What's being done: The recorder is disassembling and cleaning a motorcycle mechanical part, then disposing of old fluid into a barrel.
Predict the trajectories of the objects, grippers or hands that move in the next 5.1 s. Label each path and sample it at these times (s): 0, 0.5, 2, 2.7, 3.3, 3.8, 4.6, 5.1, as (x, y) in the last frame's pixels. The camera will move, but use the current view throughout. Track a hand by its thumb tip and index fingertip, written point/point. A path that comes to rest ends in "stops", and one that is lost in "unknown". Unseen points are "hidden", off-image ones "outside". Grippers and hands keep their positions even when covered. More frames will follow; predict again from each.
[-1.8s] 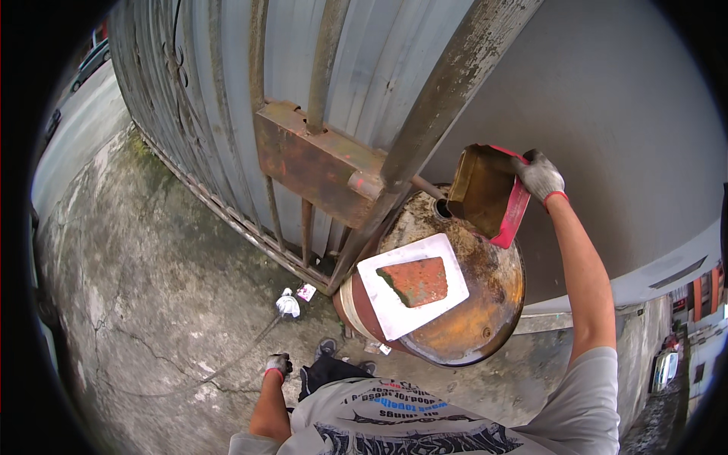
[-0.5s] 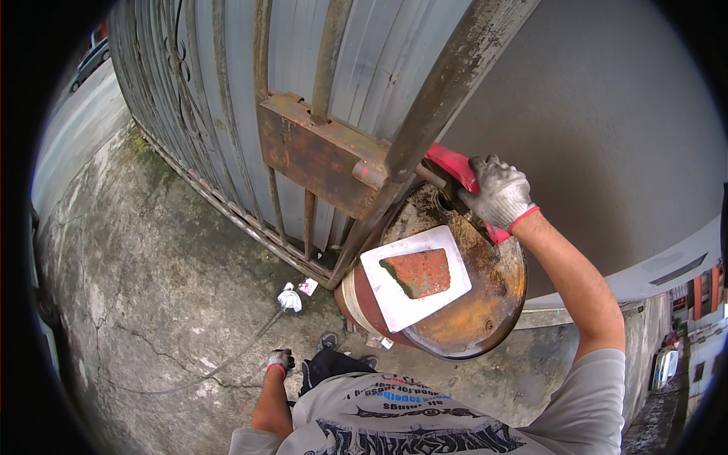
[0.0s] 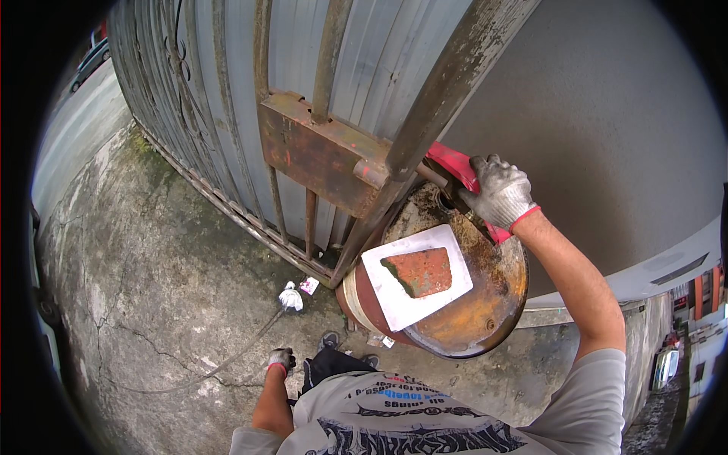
red metal tin tray with gold interior: (462, 176) (458, 177) (456, 182) (463, 183) (499, 204) (526, 267) (526, 309) (482, 301)
white square foam board: (417, 276) (417, 276) (417, 276) (418, 278) (423, 277) (436, 260) (439, 209) (444, 212)
broken red brick: (420, 272) (420, 272) (420, 272) (419, 272) (426, 270) (435, 253) (436, 200) (444, 206)
left hand: (292, 349)/(292, 352) (291, 347)/(292, 351) (381, 311)/(378, 312) (392, 307)/(383, 306) (395, 300)/(391, 296) (398, 283)/(396, 277) (403, 232)/(402, 222) (334, 288)/(338, 285)
right hand: (466, 193)/(481, 163) (465, 200)/(480, 170) (469, 209)/(481, 177) (479, 209)/(493, 177) (539, 211)/(547, 203) (553, 300)/(545, 290) (549, 353)/(542, 340) (525, 333)/(520, 320)

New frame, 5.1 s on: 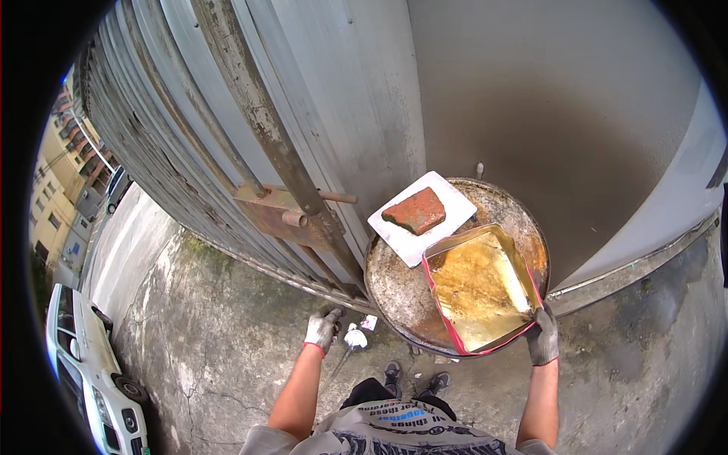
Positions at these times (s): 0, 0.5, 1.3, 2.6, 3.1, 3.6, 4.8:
red metal tin tray with gold interior: (481, 289) (338, 337) (190, 336) (141, 247) (144, 229) (150, 206) (173, 168)
left hand: (339, 312)/(343, 309) (258, 348)/(254, 336) (166, 340)/(170, 337) (144, 301)/(146, 300) (137, 282)/(139, 284) (138, 239)/(140, 239) (162, 182)/(163, 182)
right hand: (541, 310)/(536, 297) (386, 334)/(379, 320) (202, 310)/(204, 308) (148, 236)/(149, 239) (148, 224)/(149, 225) (152, 206)/(154, 207) (173, 170)/(173, 171)

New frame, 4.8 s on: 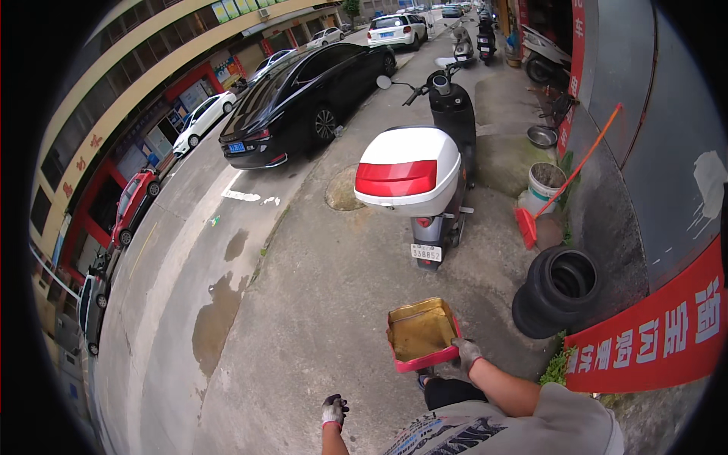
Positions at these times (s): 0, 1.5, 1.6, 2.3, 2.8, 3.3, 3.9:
red metal tin tray with gold interior: (423, 333) (350, 131) (356, 126) (408, 102) (445, 84) (484, 81) (515, 74)
left hand: (338, 399)/(339, 395) (310, 183)/(311, 188) (314, 174)/(315, 177) (370, 108)/(371, 109) (396, 106)/(395, 109) (456, 76)/(457, 77) (478, 68)/(478, 68)
right hand: (454, 340)/(450, 343) (363, 145)/(363, 147) (368, 138)/(368, 141) (411, 116)/(412, 117) (448, 94)/(448, 95) (479, 96)/(480, 97) (508, 89)/(509, 90)

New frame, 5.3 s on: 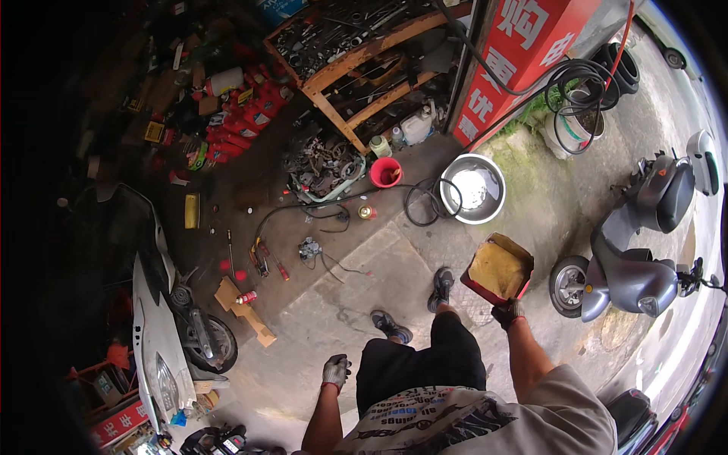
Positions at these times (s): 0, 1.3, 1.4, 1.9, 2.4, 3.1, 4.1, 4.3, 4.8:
red metal tin tray with gold interior: (498, 270) (534, 168) (542, 164) (526, 168) stops
carburetor with hoses and wire: (308, 249) (308, 249) (308, 249) (308, 249) (308, 249) (308, 249) (325, 239) (333, 235) (349, 275)
left hand: (344, 359)/(346, 355) (471, 394)/(468, 393) (475, 391)/(472, 393) (478, 396)/(473, 398) (450, 384)/(446, 381) (343, 351)/(342, 347) (314, 363)/(316, 361) (299, 346)/(302, 345) (249, 301)/(240, 293)
right hand: (506, 298)/(504, 296) (555, 198)/(554, 197) (557, 191)/(555, 190) (548, 195)/(546, 199) (474, 274)/(473, 270) (370, 271)/(372, 267) (327, 245)/(326, 240) (334, 240)/(334, 232) (346, 272)/(349, 272)

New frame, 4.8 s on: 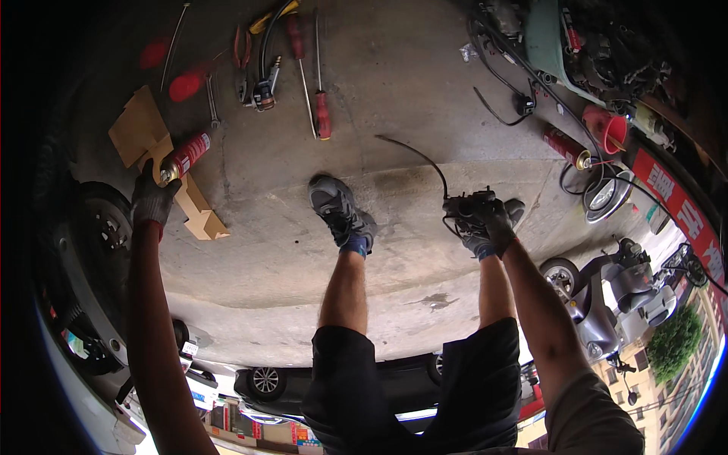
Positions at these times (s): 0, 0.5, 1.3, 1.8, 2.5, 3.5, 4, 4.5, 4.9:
carburetor with hoses and wire: (466, 213) (460, 179) (465, 185) stops
red aerosol spray can: (185, 157) (178, 159) (214, 183) (334, 186) (524, 216) (573, 156) (589, 170) stops
red aerosol spray can: (568, 148) (568, 148) (568, 148) (568, 148) (568, 148) (568, 148) (568, 149) (576, 132) (589, 144)
left hand: (167, 184)/(144, 160) (172, 181)/(150, 154) (204, 215)/(186, 204) (332, 226)/(304, 196) (524, 238)/(516, 211) (478, 284)/(469, 272) (486, 282)/(479, 270) (481, 288)/(472, 272) (481, 264)/(476, 260)
right hand: (464, 206)/(460, 200) (450, 184)/(459, 173) (458, 182)/(455, 176) (472, 206)/(488, 188) (531, 226)/(509, 225) (578, 155)/(575, 159) (575, 172)/(583, 158) (584, 144)/(589, 134) (585, 162)/(599, 149)

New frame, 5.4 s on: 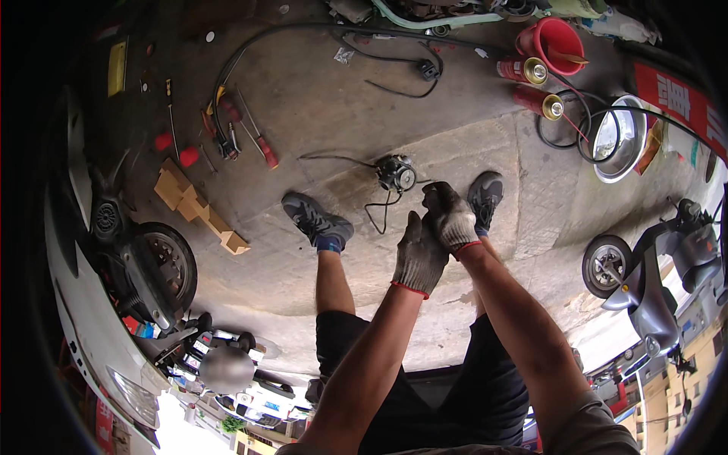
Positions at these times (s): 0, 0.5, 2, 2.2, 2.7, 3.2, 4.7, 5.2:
left hand: (408, 212)/(444, 200) (365, 224)/(389, 215) (526, 294)/(522, 276) (527, 328)/(528, 307) (467, 370)/(466, 363) (501, 407)/(501, 403) (534, 383)/(532, 380) (516, 351)/(514, 348)
right hand: (431, 192)/(430, 188) (395, 181)/(401, 174) (509, 241)/(511, 241) (534, 204)/(536, 206) (520, 257)/(522, 248) (502, 375)/(500, 372) (584, 328)/(583, 319) (590, 320)/(589, 309)

